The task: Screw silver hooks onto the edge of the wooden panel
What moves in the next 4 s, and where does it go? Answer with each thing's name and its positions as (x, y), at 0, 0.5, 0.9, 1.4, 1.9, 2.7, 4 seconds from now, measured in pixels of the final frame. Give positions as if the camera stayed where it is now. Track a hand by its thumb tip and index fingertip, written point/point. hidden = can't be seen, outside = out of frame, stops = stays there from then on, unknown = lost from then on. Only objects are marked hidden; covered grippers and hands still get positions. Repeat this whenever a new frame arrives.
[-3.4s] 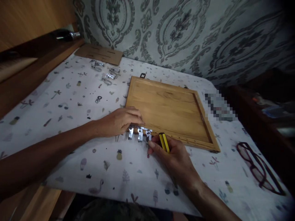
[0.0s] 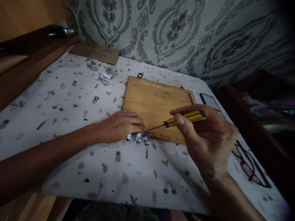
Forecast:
yellow and black screwdriver: (177, 121) (174, 120) (176, 122) (178, 123) (182, 126) (180, 128) (186, 126)
right hand: (171, 115)/(174, 118) (176, 119)/(170, 113) (171, 121)/(177, 115) (178, 119)/(183, 121) (183, 122)/(184, 122) (177, 126)/(178, 123) (177, 128)/(174, 128)

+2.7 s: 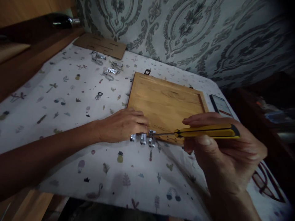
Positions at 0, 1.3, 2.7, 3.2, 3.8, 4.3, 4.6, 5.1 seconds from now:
yellow and black screwdriver: (196, 132) (205, 131) (205, 127) (198, 124) (198, 125) (198, 124) (198, 128) (198, 130)
left hand: (147, 132)/(146, 134) (146, 127)/(149, 132) (143, 125)/(150, 132) (142, 124)/(150, 132) (142, 125)/(149, 133) (142, 125)/(150, 132) (144, 125)/(150, 133) (146, 126)/(151, 133)
right hand: (192, 130)/(193, 126) (195, 133)/(187, 131) (198, 123)/(194, 127) (200, 125)/(187, 112) (199, 126)/(182, 120) (191, 125)/(184, 117) (187, 128)/(187, 127) (185, 130)/(186, 130)

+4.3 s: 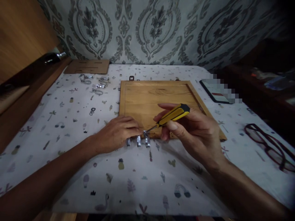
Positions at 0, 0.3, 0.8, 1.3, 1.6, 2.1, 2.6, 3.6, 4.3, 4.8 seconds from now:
yellow and black screwdriver: (168, 119) (169, 122) (169, 124) (175, 121) (174, 122) (170, 123) (170, 123) (171, 127) (176, 122) (174, 126)
right hand: (162, 122)/(159, 115) (159, 124)/(163, 123) (158, 127)/(162, 127) (171, 119)/(167, 122) (167, 121)/(166, 122) (168, 124)/(161, 114) (169, 124)/(162, 112) (162, 131)/(161, 121) (171, 120)/(174, 121) (163, 127)/(168, 125)

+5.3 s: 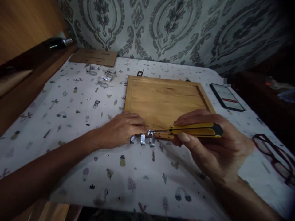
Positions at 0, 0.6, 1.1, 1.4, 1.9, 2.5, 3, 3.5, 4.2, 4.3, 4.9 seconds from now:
yellow and black screwdriver: (188, 130) (180, 123) (194, 124) (188, 125) (185, 127) (188, 128) (186, 129) (188, 130) (186, 132) (184, 132) (183, 131)
right hand: (172, 132)/(180, 128) (164, 124)/(170, 126) (184, 121)/(183, 123) (179, 122)/(178, 124) (173, 125)/(175, 127) (179, 126)/(178, 129) (179, 131)/(176, 115) (176, 132)/(182, 127) (186, 135)/(180, 124) (189, 135)/(175, 120) (183, 135)/(173, 121)

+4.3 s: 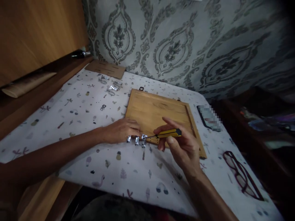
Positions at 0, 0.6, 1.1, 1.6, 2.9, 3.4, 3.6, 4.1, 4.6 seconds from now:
yellow and black screwdriver: (165, 134) (165, 134) (168, 137) (165, 152) (155, 156) (171, 144) (183, 132) (168, 128) (167, 128)
left hand: (139, 134)/(141, 138) (137, 133)/(141, 139) (136, 134)/(142, 139) (132, 132)/(142, 138) (133, 130)/(142, 135) (134, 130)/(142, 136) (133, 131)/(142, 137) stops
right hand: (167, 136)/(161, 126) (165, 136)/(160, 127) (163, 136)/(165, 134) (155, 136)/(158, 143) (144, 142)/(147, 148) (169, 128)/(168, 135) (186, 121)/(181, 126) (171, 120)/(168, 125) (166, 121)/(166, 125)

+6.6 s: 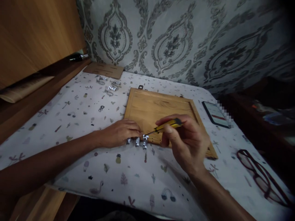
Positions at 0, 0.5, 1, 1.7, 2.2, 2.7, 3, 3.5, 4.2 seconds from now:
yellow and black screwdriver: (164, 127) (155, 164) (157, 159) (177, 135) (174, 134) (173, 138) (172, 136) (167, 139) (165, 134)
left hand: (130, 132)/(143, 138) (135, 132)/(144, 138) (137, 133)/(143, 138) (134, 131)/(143, 138) (138, 134)/(143, 138) stops
right hand: (168, 122)/(167, 125) (144, 147)/(144, 154) (150, 140)/(149, 151) (186, 130)/(186, 132) (180, 129)/(182, 130) (175, 134)/(174, 132) (176, 133)/(177, 132) (166, 138)/(161, 135) (156, 136)/(161, 134)

